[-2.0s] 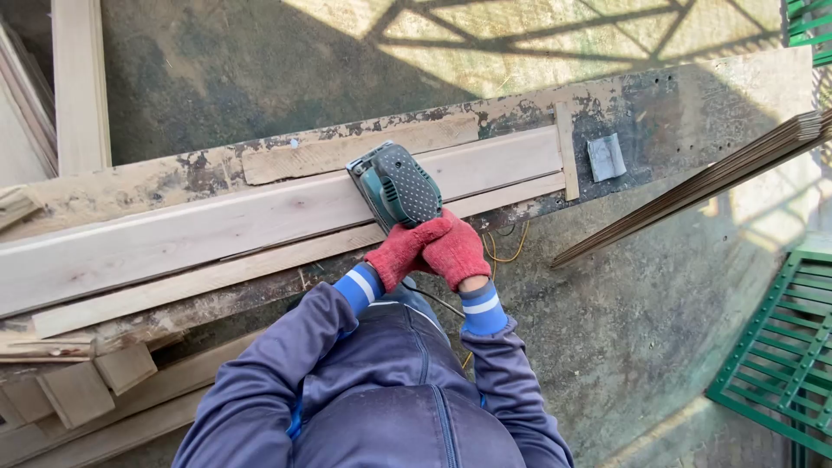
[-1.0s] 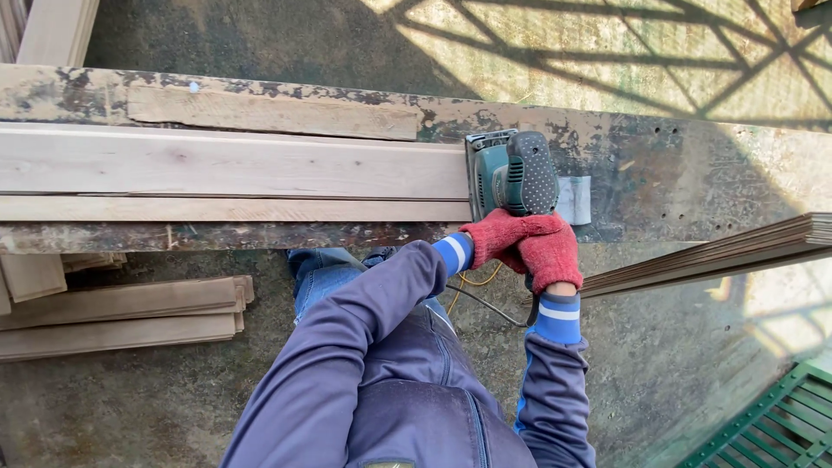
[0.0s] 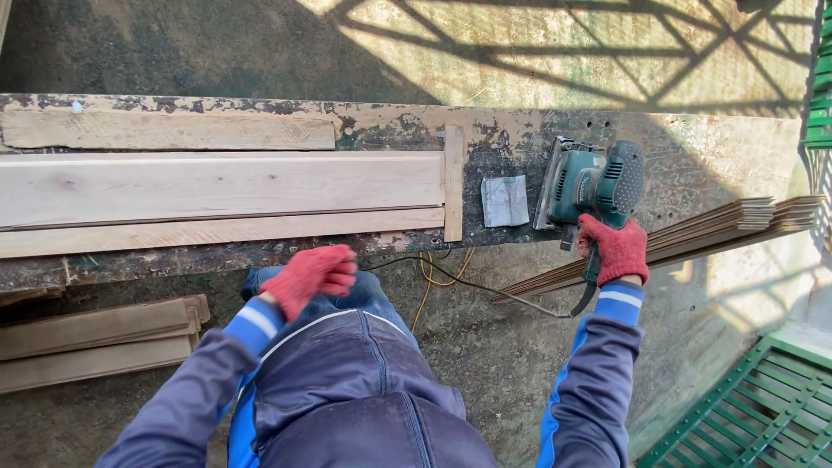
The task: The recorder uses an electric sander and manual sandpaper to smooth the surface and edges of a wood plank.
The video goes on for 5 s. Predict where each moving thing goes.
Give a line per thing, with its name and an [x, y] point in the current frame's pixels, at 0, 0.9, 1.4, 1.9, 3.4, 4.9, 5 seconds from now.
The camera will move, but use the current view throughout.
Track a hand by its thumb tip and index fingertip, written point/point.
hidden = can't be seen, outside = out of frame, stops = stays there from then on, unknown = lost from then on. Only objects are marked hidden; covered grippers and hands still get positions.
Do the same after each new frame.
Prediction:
teal electric sander: [594, 187] [635, 188] stops
folded blue-grey sandpaper: [504, 202] [509, 232] [139, 202] [225, 150] [374, 180] [351, 174] [290, 185]
left hand: [352, 249]/[351, 257] [293, 243]/[292, 234] [46, 144]/outside [36, 137]/outside [125, 143]/[76, 103] [129, 145]/[81, 102] [131, 143]/[84, 104]
right hand: [578, 217]/[592, 222] [495, 238]/[527, 223] [141, 211]/[150, 165] [243, 163]/[237, 148] [371, 184]/[404, 160] [345, 182]/[374, 159] [276, 205]/[301, 168]

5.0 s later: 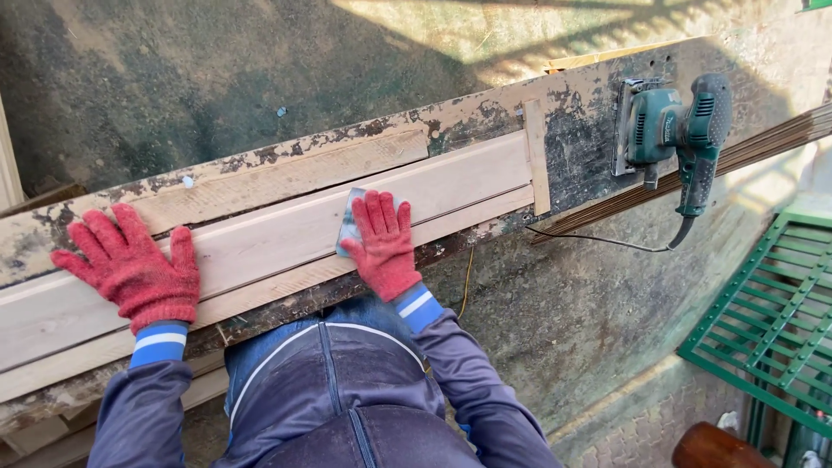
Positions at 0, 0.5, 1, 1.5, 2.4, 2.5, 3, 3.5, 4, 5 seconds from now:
folded blue-grey sandpaper: [354, 220] [398, 174] [510, 138] [273, 228] [270, 179] [268, 185] [97, 214] outside outside outside
long pale wood plank: [270, 242] [270, 242] [270, 242] [270, 242] [262, 192] [262, 196] [231, 188] [61, 213] [76, 219] [8, 239]
left hand: [186, 230]/[116, 203] [181, 226]/[111, 203] [183, 225]/[108, 198] [235, 210]/[174, 185] outside outside outside outside outside outside
right hand: [340, 243]/[357, 199] [379, 190]/[415, 156] [503, 144]/[533, 126] [266, 260]/[271, 212] [257, 190]/[285, 155] [255, 194]/[284, 159] [86, 237]/[100, 183] outside outside outside

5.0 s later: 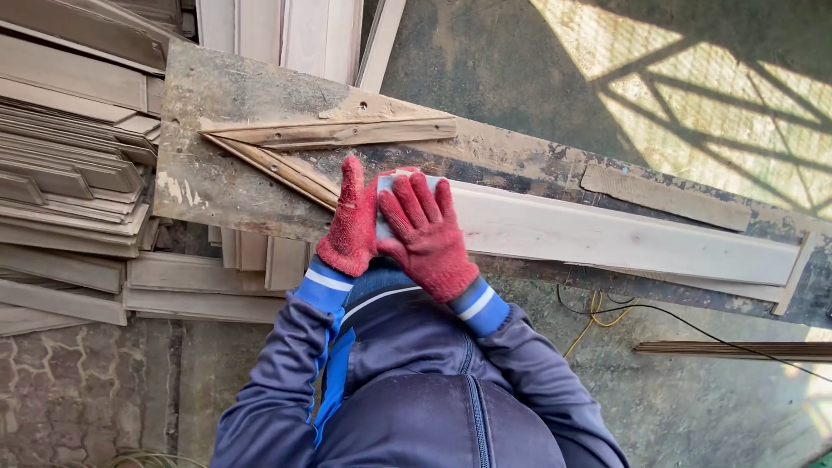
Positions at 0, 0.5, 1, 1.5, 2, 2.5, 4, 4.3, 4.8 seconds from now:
folded blue-grey sandpaper: [397, 198] [384, 201] [432, 193] [538, 207] [569, 219] [552, 214] [485, 232] [556, 254] [528, 242]
long pale wood plank: [585, 234] [582, 231] [586, 234] [590, 231] [579, 229] [599, 228] [608, 244] [618, 236] [608, 245]
left hand: [353, 150]/[414, 162] [344, 152]/[404, 161] [338, 158]/[396, 164] [351, 159]/[379, 162] [340, 236]/[347, 167] [386, 202]/[362, 184] [430, 221]/[418, 190] stops
right hand: [370, 248]/[380, 194] [362, 252]/[369, 194] [406, 230]/[423, 181] [508, 224]/[542, 192] [547, 227]/[577, 203] [542, 218]/[560, 189] [467, 249]/[478, 215] [545, 257]/[556, 225] [509, 274]/[509, 246]

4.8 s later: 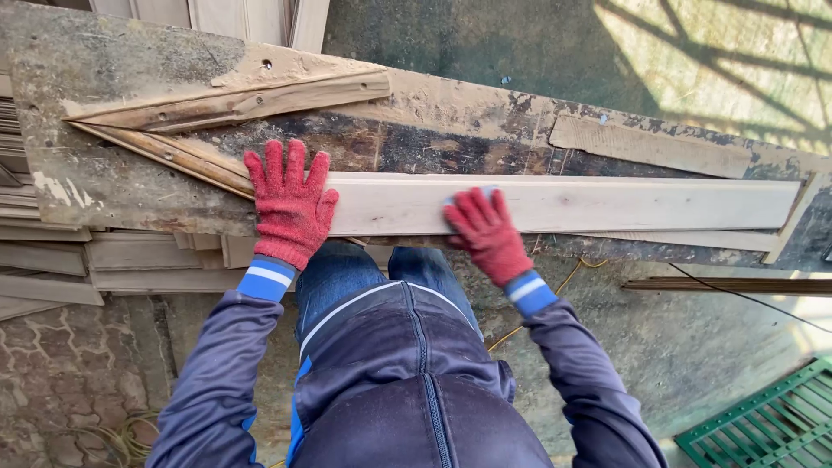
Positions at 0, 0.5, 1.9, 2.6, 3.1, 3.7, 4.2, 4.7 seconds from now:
folded blue-grey sandpaper: [465, 203] [467, 212] [436, 188] [459, 178] [593, 192] [578, 194] [639, 203] [601, 217]
long pale wood plank: [553, 204] [550, 220] [511, 205] [572, 194] [562, 207] [552, 208] stops
left hand: [336, 192]/[326, 155] [332, 191]/[323, 154] [330, 184]/[310, 139] [347, 176]/[337, 132] [447, 190]/[427, 147] stops
right hand: [445, 239]/[444, 208] [449, 237]/[444, 215] [421, 198]/[444, 162] [439, 194]/[453, 156] [580, 195]/[607, 167] [558, 205]/[581, 174] [625, 207]/[655, 185] [584, 232]/[598, 198]

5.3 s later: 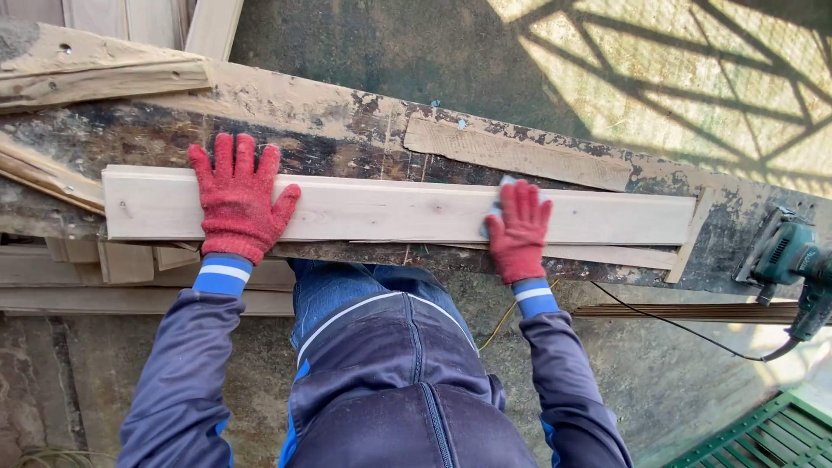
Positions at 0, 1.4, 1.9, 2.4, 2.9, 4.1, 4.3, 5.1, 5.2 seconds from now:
folded blue-grey sandpaper: [502, 204] [433, 206] [397, 201] [383, 191] [475, 186] [413, 168] [469, 168] [647, 211] [615, 202]
long pale wood plank: [413, 212] [406, 206] [406, 209] [408, 207] [417, 199] [425, 190] [426, 190] [467, 199] [467, 198]
left hand: [297, 192]/[272, 152] [296, 185]/[271, 142] [297, 183]/[272, 141] [299, 182]/[275, 140] [297, 180]/[271, 139] [298, 174]/[272, 131] [290, 175]/[263, 130] [475, 189]/[456, 148] [474, 190]/[457, 150]
right hand: [485, 216]/[502, 184] [412, 230]/[423, 190] [374, 231]/[382, 189] [360, 218]/[370, 176] [449, 202]/[475, 170] [393, 191]/[408, 154] [451, 191]/[468, 152] [640, 213]/[666, 200] [599, 210]/[630, 193]

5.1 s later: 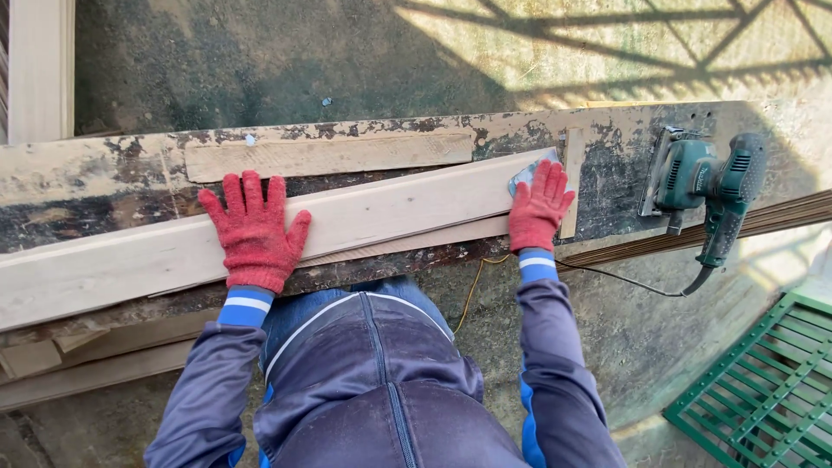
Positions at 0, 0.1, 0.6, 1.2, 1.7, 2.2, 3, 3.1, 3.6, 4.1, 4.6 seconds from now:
folded blue-grey sandpaper: [528, 178] [492, 178] [520, 180] [453, 191] [498, 177] [528, 167] [516, 175] [520, 172] [327, 233] [325, 213] [327, 201]
long pale wood plank: [306, 225] [306, 225] [309, 224] [309, 222] [309, 225] [311, 223] [298, 222] [284, 228] [222, 251] [204, 251] [197, 249]
left hand: [309, 213]/[277, 179] [310, 215]/[279, 180] [308, 211]/[277, 179] [306, 210]/[275, 178] [311, 212]/[281, 179] [313, 212]/[284, 178] [302, 209]/[271, 175] [298, 213]/[268, 178] [227, 243]/[183, 218] [155, 308]/[126, 271] [169, 297]/[130, 262]
right hand: [520, 182]/[545, 161] [479, 190]/[504, 164] [506, 190]/[528, 165] [434, 211]/[451, 177] [484, 187]/[509, 162] [524, 175]/[552, 154] [504, 181]/[537, 164] [506, 179]/[541, 165] [321, 285]/[321, 212] [323, 254]/[319, 196] [333, 217]/[318, 194]

